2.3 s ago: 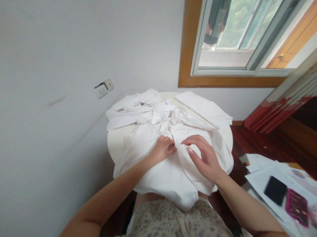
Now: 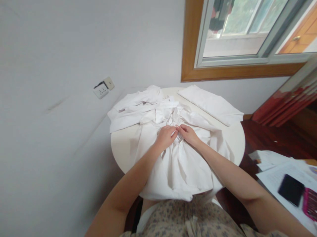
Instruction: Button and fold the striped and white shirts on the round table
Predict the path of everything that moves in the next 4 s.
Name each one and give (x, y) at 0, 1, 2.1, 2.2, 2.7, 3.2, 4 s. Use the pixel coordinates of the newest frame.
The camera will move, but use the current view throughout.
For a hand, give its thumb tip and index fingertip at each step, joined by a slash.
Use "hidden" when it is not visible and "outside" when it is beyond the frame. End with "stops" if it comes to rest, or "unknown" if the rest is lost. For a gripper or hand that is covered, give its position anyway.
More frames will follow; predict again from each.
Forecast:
white short-sleeved shirt: (177, 156) (178, 156) (181, 158) (181, 158) (181, 160) (183, 163) (183, 165)
left hand: (177, 131)/(176, 134) (178, 135)/(179, 134) (178, 150)/(182, 148) (179, 149)/(182, 148) (182, 148)/(183, 145) (185, 153)/(188, 150) (189, 157)/(189, 154)
right hand: (177, 126)/(180, 133) (178, 130)/(182, 135) (189, 149)/(184, 147) (189, 149)/(185, 147) (190, 143)/(188, 146) (192, 149)/(191, 151) (194, 155)/(190, 153)

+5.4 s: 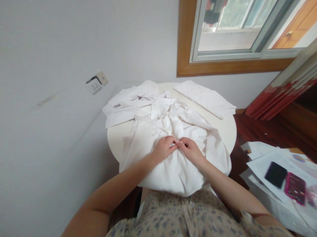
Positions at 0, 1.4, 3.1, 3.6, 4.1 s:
white short-sleeved shirt: (176, 154) (175, 150) (57, 48) (137, 95) (131, 96)
left hand: (177, 144)/(176, 143) (158, 119)/(155, 113) (83, 22)/outside (157, 104)/(156, 93) (150, 103)/(149, 92)
right hand: (177, 141)/(179, 148) (196, 120)/(197, 117) (210, 138)/(203, 137) (220, 141)/(213, 140) (222, 141)/(215, 140)

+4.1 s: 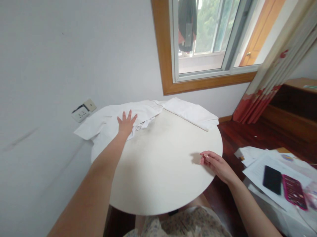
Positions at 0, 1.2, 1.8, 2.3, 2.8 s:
white long-sleeved shirt: (191, 113) (227, 91) (163, 142) (166, 141) (160, 142)
left hand: (139, 125)/(137, 115) (142, 151)/(144, 144) (122, 148)/(124, 144) (135, 149)/(136, 145) (124, 147)/(126, 144)
right hand: (207, 156)/(201, 156) (230, 44)/(217, 68) (165, 155)/(158, 157) (178, 127)/(179, 123) (157, 122)/(158, 121)

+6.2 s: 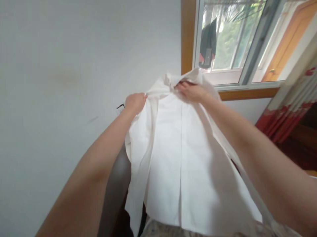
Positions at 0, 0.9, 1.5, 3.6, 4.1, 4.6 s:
left hand: (147, 96)/(142, 99) (179, 156)/(178, 147) (169, 160)/(173, 155) (167, 122)/(167, 125) (163, 122)/(165, 123) (176, 130)/(180, 129)

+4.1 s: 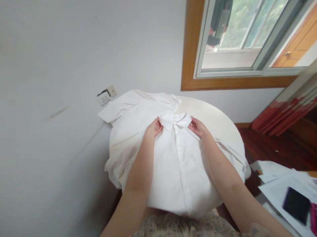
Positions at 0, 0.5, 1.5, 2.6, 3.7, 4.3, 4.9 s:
left hand: (159, 118)/(161, 118) (175, 129)/(179, 127) (179, 144)/(180, 147) (209, 175)/(220, 161) (190, 164)/(198, 156) (174, 148)/(175, 144) (177, 145)/(178, 145)
right hand: (190, 118)/(190, 119) (189, 117)/(189, 120) (192, 116)/(189, 119) (193, 116)/(190, 118) (191, 116)/(191, 116) (184, 146)/(178, 144) (182, 145)/(179, 144)

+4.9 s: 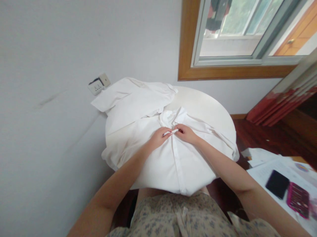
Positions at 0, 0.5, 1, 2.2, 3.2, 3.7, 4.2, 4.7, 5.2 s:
left hand: (171, 133)/(173, 133) (172, 133)/(173, 132) (173, 135)/(172, 136) (171, 132)/(172, 136) (189, 146)/(194, 140) outside (187, 170)/(195, 165) (173, 139)/(175, 136) (170, 130)/(173, 128)
right hand: (176, 133)/(174, 132) (176, 137)/(174, 132) (173, 136)/(171, 134) (174, 135)/(172, 136) (177, 135)/(178, 132) (181, 139)/(174, 135) (182, 156)/(176, 153) (178, 134)/(176, 136) (175, 127)/(174, 127)

